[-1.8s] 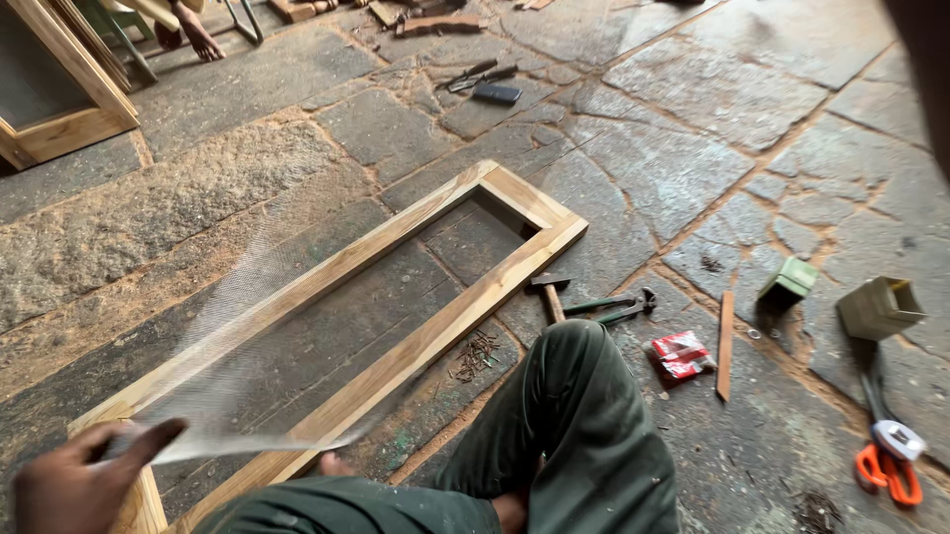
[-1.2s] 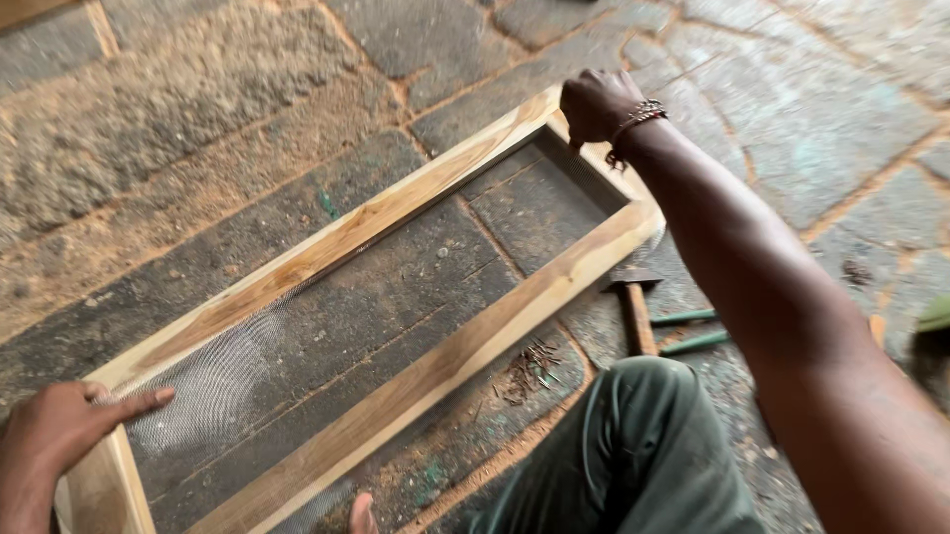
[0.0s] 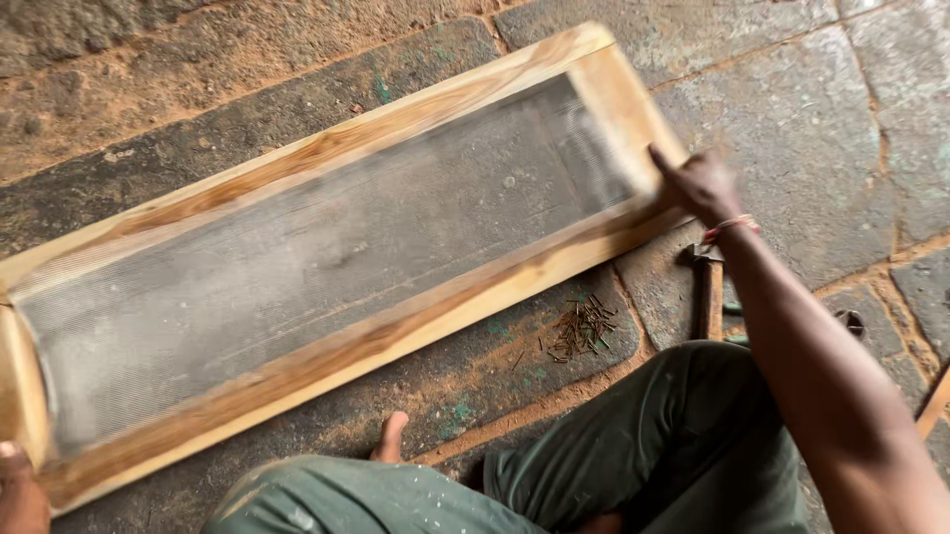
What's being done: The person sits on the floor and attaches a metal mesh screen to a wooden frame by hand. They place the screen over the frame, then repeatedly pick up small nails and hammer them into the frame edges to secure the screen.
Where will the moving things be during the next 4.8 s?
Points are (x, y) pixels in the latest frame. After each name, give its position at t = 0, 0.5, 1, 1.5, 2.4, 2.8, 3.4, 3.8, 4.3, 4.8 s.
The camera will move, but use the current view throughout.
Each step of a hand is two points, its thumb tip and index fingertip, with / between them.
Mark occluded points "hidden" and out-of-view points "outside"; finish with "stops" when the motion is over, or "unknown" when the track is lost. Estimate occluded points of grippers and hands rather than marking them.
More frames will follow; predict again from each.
rectangular wooden frame: (327, 274) (221, 310) (246, 310) (212, 278) stops
metal mesh screen: (327, 270) (221, 304) (245, 306) (194, 271) (194, 271) (194, 271) (194, 271) (194, 271) (194, 271) (229, 264)
green pencil: hidden hidden hidden hidden (757, 402) (779, 428) stops
left hand: (41, 427)/(6, 455) (184, 379)/(110, 370) (387, 366)/(339, 334) (368, 355)/(311, 315) (411, 335)/(358, 297) (446, 327)/(405, 275) (420, 327)/(376, 294) (414, 334)/(368, 302) (398, 346)/(351, 316) (396, 348)/(358, 325)
right hand: (653, 153)/(671, 197) (540, 257)/(561, 273) (586, 273)/(597, 239) (821, 348)/(806, 331) (801, 348)/(791, 331) (804, 378)/(800, 360) (840, 383)/(840, 366) (825, 329)/(831, 312) (621, 185)/(640, 149) (501, 252)/(507, 232)

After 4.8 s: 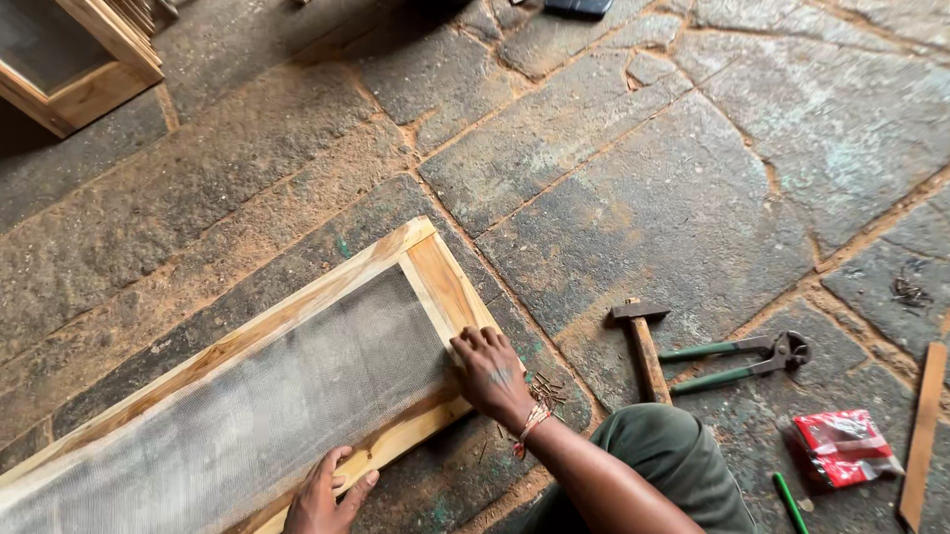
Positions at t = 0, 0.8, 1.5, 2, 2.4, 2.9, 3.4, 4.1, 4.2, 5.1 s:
metal mesh screen: (230, 418) (253, 436) (250, 430) (255, 418) (253, 411) (304, 411) (319, 412) stops
left hand: (374, 470)/(346, 447) (432, 261)/(398, 254) (416, 255)/(396, 257) (435, 284)/(403, 255) (457, 379)/(446, 337) (456, 385)/(448, 354) (451, 382)/(451, 354) (455, 383)/(462, 365) stops
right hand: (451, 362)/(455, 340) (457, 370)/(462, 352) (462, 373)/(465, 354) (467, 362)/(463, 356) (474, 355)/(467, 350) (464, 364)/(462, 357) (470, 374)/(456, 354) (472, 367)/(466, 354) (473, 367)/(473, 357) (471, 371)/(475, 366)

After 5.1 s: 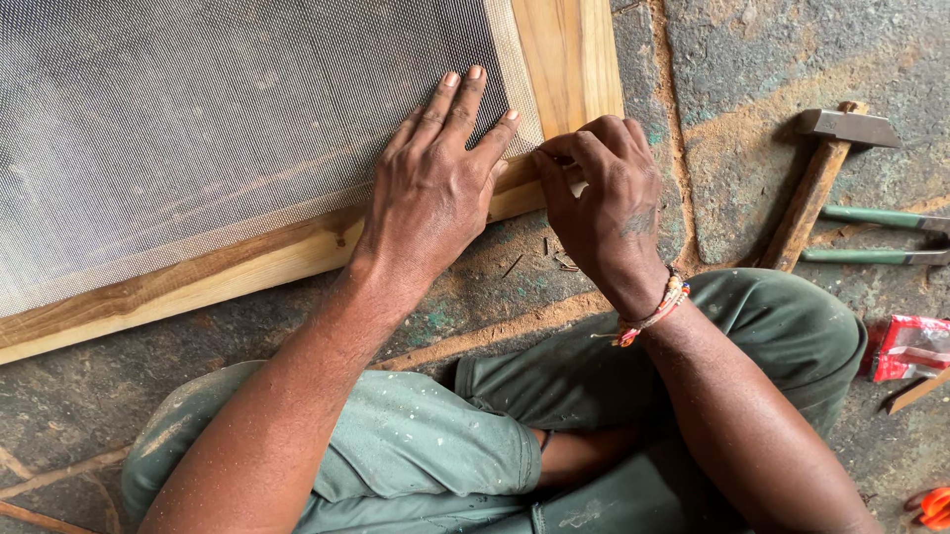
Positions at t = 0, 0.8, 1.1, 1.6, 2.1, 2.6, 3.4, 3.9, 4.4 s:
metal mesh screen: (211, 116) (214, 118) (214, 120) (216, 117) (204, 115) (165, 115) (166, 118) (171, 117) (94, 126)
left hand: (498, 159)/(512, 120) (529, 145)/(522, 73) (537, 147)/(532, 80) (535, 144)/(533, 80) (536, 145)/(535, 77) (534, 133)/(524, 50) (516, 136)/(527, 34) (504, 134)/(522, 38) (523, 87)/outside
right hand: (539, 156)/(552, 152) (544, 163)/(557, 159) (553, 169)/(559, 164) (565, 153)/(569, 150) (554, 161)/(563, 158) (548, 150)/(546, 124) (547, 142)/(546, 115) (548, 134)/(537, 101) (558, 137)/(546, 90)

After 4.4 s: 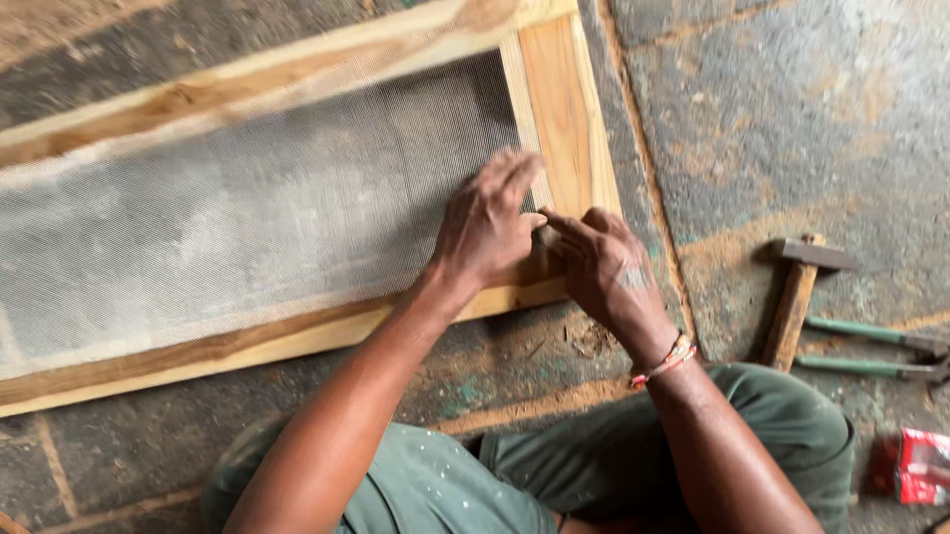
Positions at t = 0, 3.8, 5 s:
metal mesh screen: (240, 220) (204, 217) (322, 182)
right hand: (557, 244)/(548, 212) (598, 199)/(587, 173) (618, 183)/(598, 153)

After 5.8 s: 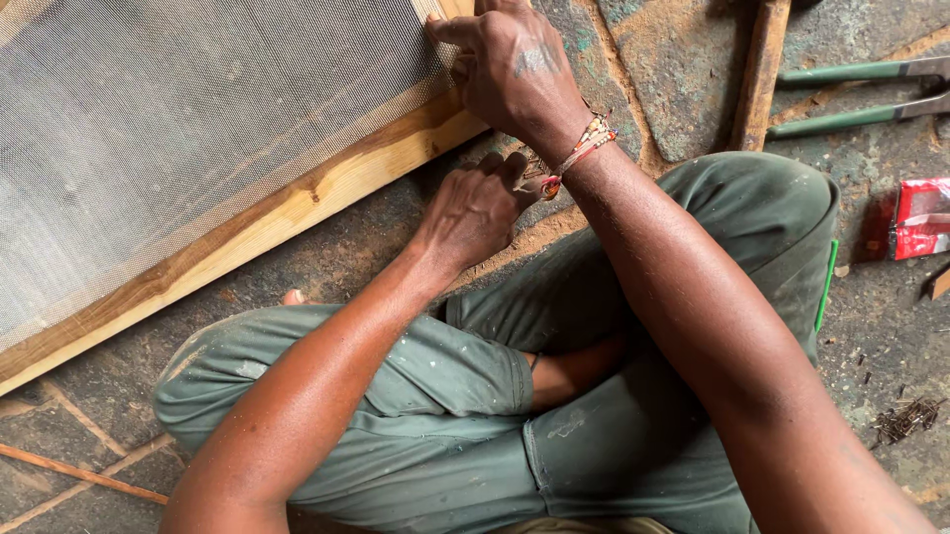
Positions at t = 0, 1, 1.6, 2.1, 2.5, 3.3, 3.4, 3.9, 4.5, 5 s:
metal mesh screen: (163, 126) (147, 134) (153, 136) (145, 145) stops
left hand: (534, 194)/(517, 180) (426, 76)/(423, 80) (436, 81)/(445, 74) (442, 86)/(441, 61) (438, 79)/(431, 55) (443, 76)/(431, 71) (443, 76)/(431, 72) (440, 76)/(431, 76) (444, 77)/(433, 76) (448, 77)/(435, 77)
right hand: (465, 50)/(434, 22) (467, 60)/(442, 27) (449, 66)/(439, 27) (452, 61)/(433, 28) (507, 22)/outside (742, 104)/(776, 97) (741, 102)/(773, 94) (746, 99)/(775, 91) (478, 135)/(460, 90) (483, 139)/(462, 85)

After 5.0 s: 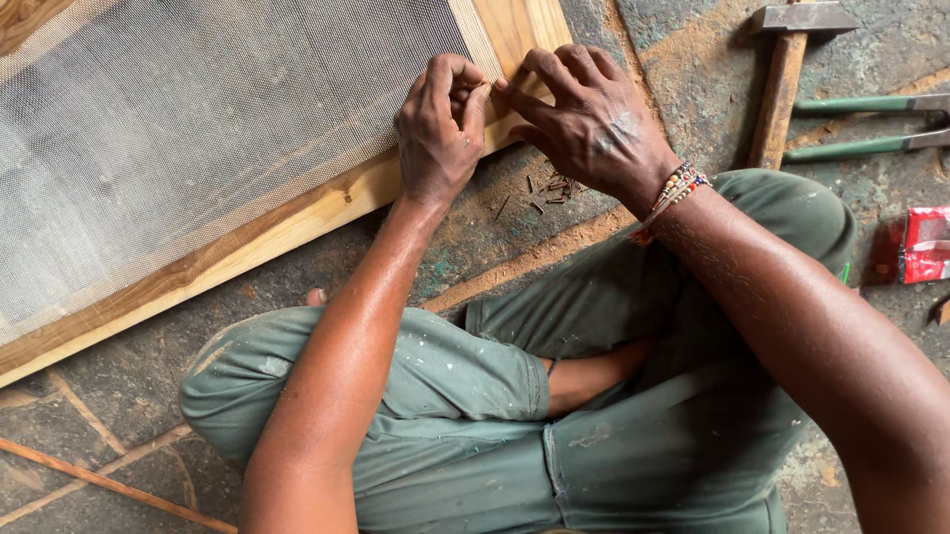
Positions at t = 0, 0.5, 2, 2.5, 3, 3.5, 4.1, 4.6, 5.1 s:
hammer with wooden handle: (779, 85) (779, 85) outside (545, 97) (534, 86) (527, 97) (527, 89) (528, 44) (520, 88)
small nail: (488, 83) (489, 82) (479, 91) (468, 87) (466, 83) (461, 99) hidden hidden hidden
left hand: (481, 82)/(471, 81) (484, 80)/(474, 76) (476, 94)/(467, 79) (465, 90)/(454, 79) (464, 94)/(449, 76) (438, 101)/(428, 64) (430, 103)/(422, 59) (433, 92)/(415, 57) (430, 101)/(430, 69)
right hand: (514, 140)/(499, 89) (549, 119)/(541, 76) (673, 40)/(699, 5) (590, 125)/(593, 83) (584, 130)/(566, 88) (592, 125)/(576, 89) (610, 115)/(580, 83) (585, 107)/(564, 81) (578, 127)/(547, 97)

